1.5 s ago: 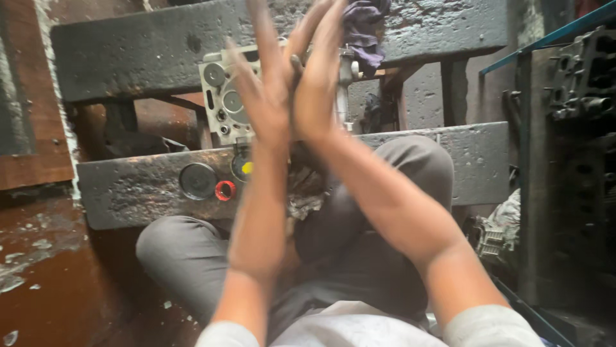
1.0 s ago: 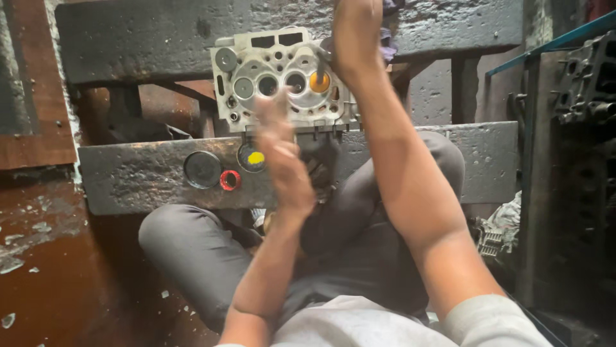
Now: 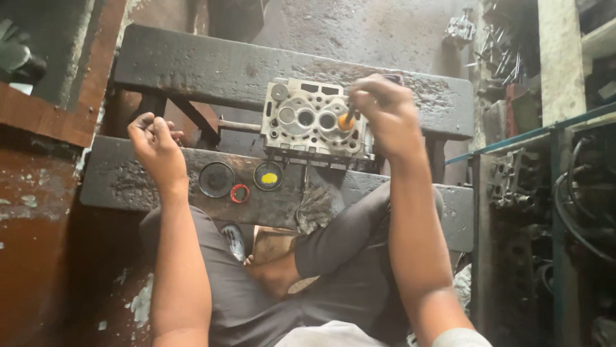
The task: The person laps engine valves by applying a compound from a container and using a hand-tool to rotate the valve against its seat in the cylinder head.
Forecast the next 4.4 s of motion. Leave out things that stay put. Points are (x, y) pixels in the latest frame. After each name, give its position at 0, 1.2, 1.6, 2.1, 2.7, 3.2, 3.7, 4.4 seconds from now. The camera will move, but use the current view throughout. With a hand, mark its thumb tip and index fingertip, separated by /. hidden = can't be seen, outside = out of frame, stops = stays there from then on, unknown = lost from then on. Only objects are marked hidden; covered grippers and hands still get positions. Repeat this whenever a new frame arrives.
valve lapping stick with orange suction cup: (351, 112) (361, 99) (360, 104) (362, 100) (351, 108) (349, 105) (359, 94) (360, 94)
left hand: (159, 123)/(155, 118) (161, 125)/(164, 123) (163, 127)/(167, 125) (167, 123)/(170, 122) (169, 125)/(173, 125) (234, 154)/(231, 152) (280, 205)/(267, 198) (279, 201)/(268, 193)
right hand: (355, 99)/(348, 98) (353, 111)/(370, 77) (365, 84)/(355, 86) (368, 88)/(367, 79) (354, 100)/(367, 97) (347, 97)/(357, 95) (370, 84)/(373, 79) (371, 85)/(375, 84)

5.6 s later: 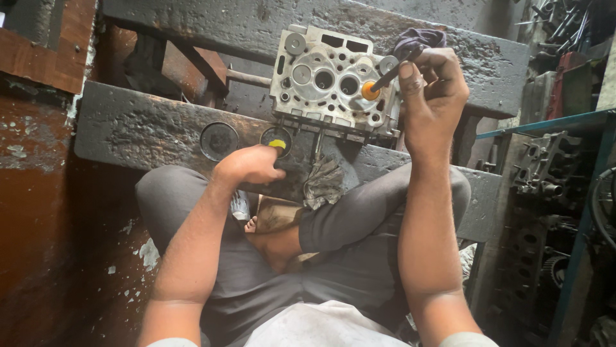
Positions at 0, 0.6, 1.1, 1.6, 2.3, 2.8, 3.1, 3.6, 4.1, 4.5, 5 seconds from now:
valve lapping stick with orange suction cup: (390, 76) (389, 77) (389, 77) (386, 82) (403, 71) (422, 72) (416, 70) (397, 78) (398, 68) (399, 74) (419, 79)
left hand: (281, 175)/(268, 166) (280, 175)/(267, 169) (283, 176)/(267, 172) (318, 153)/(330, 128) (337, 112)/(356, 83) (336, 114)/(357, 82) (335, 116)/(359, 87) (338, 110)/(356, 79) (338, 114)/(357, 80) stops
right hand: (404, 68)/(413, 62) (400, 69)/(412, 62) (399, 66)/(412, 60) (384, 74)/(403, 42) (394, 69)/(413, 45) (436, 61)/(452, 37) (426, 60)/(429, 45) (396, 63)/(396, 50) (392, 71)/(391, 55) (402, 65)/(403, 44) (446, 73)/(444, 62)

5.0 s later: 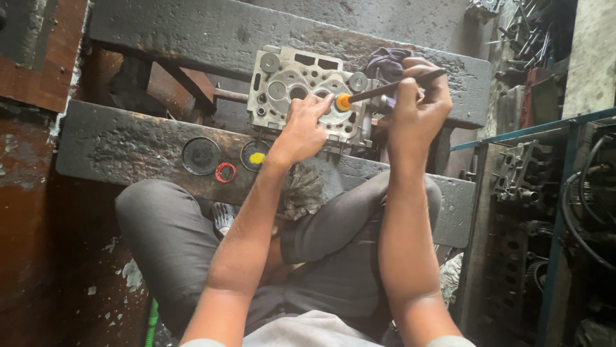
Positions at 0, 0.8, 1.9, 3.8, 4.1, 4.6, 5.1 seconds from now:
valve lapping stick with orange suction cup: (385, 90) (367, 87) (346, 100) (343, 91) (373, 73) (381, 65) (364, 80)
left hand: (317, 127)/(332, 96) (304, 140)/(321, 121) (303, 196)/(305, 190) (322, 19)/(393, 15) (365, 88)/(372, 37) (386, 67)/(384, 16) (318, 119)/(313, 79)
right hand: (409, 84)/(406, 74) (366, 86)/(360, 71) (374, 30)/(371, 80) (374, 71)/(385, 50) (421, 27)/(435, 18) (418, 24)/(422, 18) (410, 17)/(401, 27)

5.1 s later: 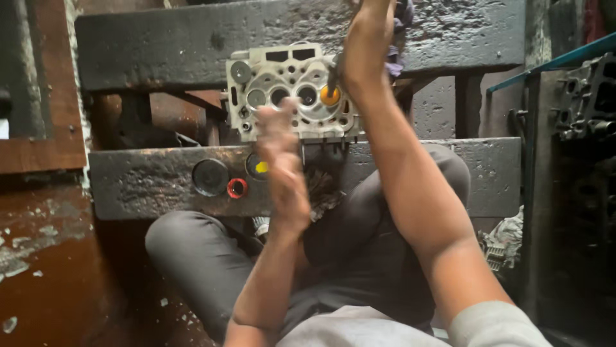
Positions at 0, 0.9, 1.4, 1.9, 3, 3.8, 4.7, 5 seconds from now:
valve lapping stick with orange suction cup: (333, 77) (328, 98) (342, 97) (349, 66) (344, 98) (332, 93) (342, 93) (317, 134)
left hand: (268, 163)/(262, 109) (198, 152)/(215, 125) (218, 158)/(231, 125) (345, 121)/(335, 45) (310, 21)/outside (300, 52)/outside (347, 193)/(307, 127) (164, 162)/(150, 149)
right hand: outside (292, 43)/(311, 71) (314, 32)/(323, 63) outside (355, 69)/(360, 38) (361, 62)/(378, 31) outside (319, 120)/(307, 108)

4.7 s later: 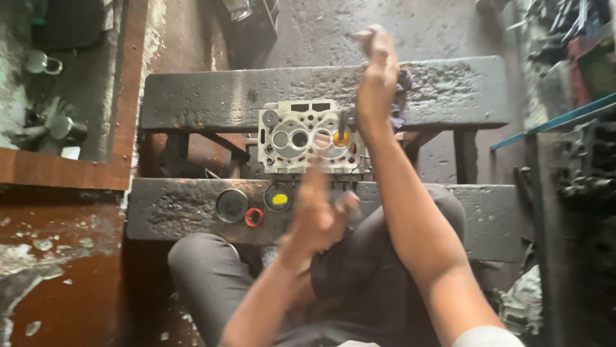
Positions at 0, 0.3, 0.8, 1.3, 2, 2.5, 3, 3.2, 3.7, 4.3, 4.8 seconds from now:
valve lapping stick with orange suction cup: (343, 123) (320, 143) (322, 140) (325, 146) (324, 137) (321, 141) (323, 141) (325, 140) (314, 138) (323, 129) (323, 141)
left hand: (343, 192)/(312, 141) (194, 172)/(184, 161) (151, 180)/(163, 176) (158, 178)/(167, 175) (159, 175)/(166, 171) (163, 176)/(170, 173) (164, 176)/(171, 174) (163, 175)/(170, 172) (165, 174)/(171, 171) (166, 176)/(173, 173) (170, 178)/(176, 176)
right hand: (380, 47)/(368, 39) (322, 131)/(313, 123) (326, 129)/(321, 124) (328, 121)/(319, 121) (320, 118)/(313, 116) (325, 136)/(322, 117) (314, 121)/(316, 118) (332, 117)/(325, 115) (317, 119)/(315, 116) (325, 126)/(333, 104) (326, 122)/(324, 119)

